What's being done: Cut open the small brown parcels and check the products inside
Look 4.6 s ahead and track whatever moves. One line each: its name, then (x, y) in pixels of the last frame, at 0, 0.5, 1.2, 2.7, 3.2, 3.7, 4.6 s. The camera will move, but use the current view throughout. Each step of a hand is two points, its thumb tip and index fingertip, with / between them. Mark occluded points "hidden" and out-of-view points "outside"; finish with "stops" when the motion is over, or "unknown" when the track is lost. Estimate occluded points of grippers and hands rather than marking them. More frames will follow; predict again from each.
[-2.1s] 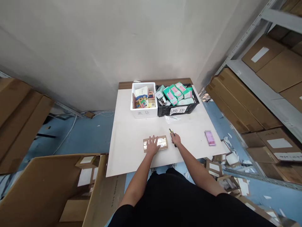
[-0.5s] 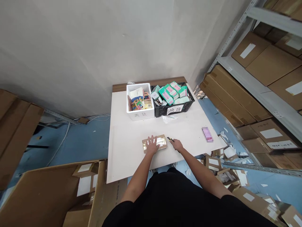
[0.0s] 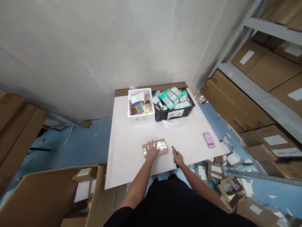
small brown cardboard parcel: (155, 148) (163, 148) (153, 143) stops
black and yellow utility knife: (175, 154) (171, 142) (164, 146) (161, 158) (164, 145) (170, 138) (170, 147)
left hand: (160, 148)/(156, 141) (161, 152)/(157, 145) (148, 152)/(144, 144) (149, 149)/(148, 139) (149, 150)/(148, 142) (155, 148)/(153, 143) (155, 150)/(154, 141)
right hand: (171, 151)/(173, 155) (170, 137)/(170, 141) (162, 140)/(160, 143) (165, 163)/(161, 157) (159, 146)/(167, 141) (169, 136)/(169, 138) (167, 146)/(170, 151)

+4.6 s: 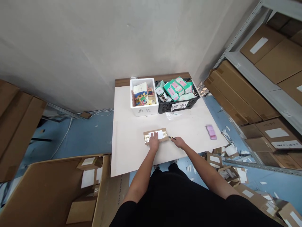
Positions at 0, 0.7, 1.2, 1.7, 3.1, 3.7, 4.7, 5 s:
small brown cardboard parcel: (156, 136) (156, 136) (155, 133) (158, 136) (159, 136) (159, 136) (161, 136) (163, 136)
black and yellow utility knife: (173, 139) (173, 140) (168, 131) (170, 138) (179, 139) (180, 144) (185, 135) (185, 135)
left hand: (159, 141)/(158, 132) (158, 141)/(158, 133) (149, 140)/(147, 133) (156, 143)/(160, 132) (162, 139)/(160, 130) (160, 136)/(159, 130) (158, 136)/(154, 138) (158, 136)/(158, 141)
right hand: (170, 138)/(173, 143) (171, 139)/(174, 143) (160, 133)/(166, 134) (165, 139)/(170, 139) (174, 135)/(176, 141) (177, 138)/(179, 144) (168, 136)/(164, 129) (163, 136)/(164, 130)

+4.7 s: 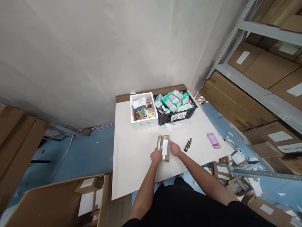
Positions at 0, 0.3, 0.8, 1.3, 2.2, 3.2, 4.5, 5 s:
small brown cardboard parcel: (163, 148) (165, 148) (163, 149) (163, 148) (164, 150) (163, 149) (163, 150) (153, 147)
green and white product box: hidden hidden hidden hidden (160, 144) hidden (160, 144) (164, 140)
left hand: (160, 149)/(157, 151) (160, 148)/(161, 154) (156, 151)/(153, 146) (161, 155)/(164, 148) (164, 165)/(163, 151) (164, 164)/(162, 152) (164, 165)/(163, 161) (153, 162)/(153, 160)
right hand: (170, 148)/(167, 140) (165, 148)/(166, 142) (170, 146)/(171, 139) (170, 147)/(167, 143) (163, 142)/(160, 139) (158, 147)/(160, 146) (160, 146)/(159, 140) (166, 137)/(164, 130)

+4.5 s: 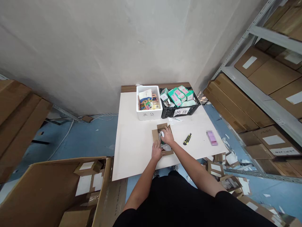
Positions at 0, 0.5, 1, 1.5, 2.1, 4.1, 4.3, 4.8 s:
small brown cardboard parcel: (163, 141) (155, 136) (142, 140) stops
green and white product box: (162, 134) (168, 129) (166, 136) (170, 138) (168, 136) (175, 139) stops
white tumbler cup: hidden hidden hidden hidden hidden (185, 120) (191, 117) (196, 116)
left hand: (164, 154)/(163, 151) (153, 150)/(153, 149) (139, 153)/(141, 151) (170, 140)/(170, 132) (168, 134)/(167, 131) unknown
right hand: (162, 136)/(161, 131) (169, 127)/(168, 121) (164, 141)/(164, 132) (170, 143)/(173, 133) (172, 136)/(173, 130) (191, 121)/(183, 110) (193, 129)/(186, 108) (197, 129)/(197, 106)

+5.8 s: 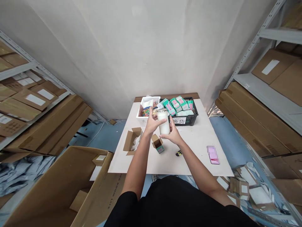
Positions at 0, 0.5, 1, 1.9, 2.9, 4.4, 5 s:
white tumbler cup: (164, 123) (160, 124) (156, 131) hidden (158, 144) stops
left hand: (166, 119)/(151, 105) (160, 119)/(149, 107) (157, 124)/(154, 114) (161, 143)/(158, 139) (156, 144)/(156, 140) (158, 146)/(157, 141) (157, 142)/(158, 139)
right hand: (161, 135)/(171, 116) (157, 136)/(166, 118) (158, 142)/(162, 124) (160, 143)/(162, 146) (161, 141)/(161, 140) (161, 142)/(161, 140) (165, 143)/(167, 141)

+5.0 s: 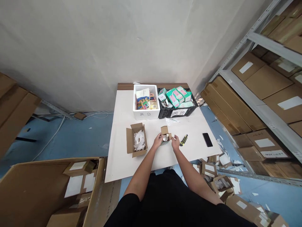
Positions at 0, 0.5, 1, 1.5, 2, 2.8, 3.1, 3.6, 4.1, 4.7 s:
green and white product box: (166, 138) (166, 138) (165, 139) (165, 138) (165, 138) (195, 99) (194, 91) (191, 96) stops
left hand: (164, 137)/(163, 133) (163, 139)/(165, 134) (163, 142)/(165, 136) (164, 142)/(165, 137) (163, 142)/(165, 137) (198, 101)/(193, 94) (197, 97)/(193, 88) (192, 104)/(193, 97) (168, 119)/(170, 112) (142, 155)/(142, 152)
right hand: (172, 136)/(172, 134) (168, 140)/(166, 138) (168, 140)/(168, 137) (169, 140)/(167, 139) (169, 142)/(168, 138) (199, 100)/(198, 98) (197, 97)/(199, 92) (195, 104)/(196, 98) (173, 119)/(171, 113) (150, 152)/(147, 150)

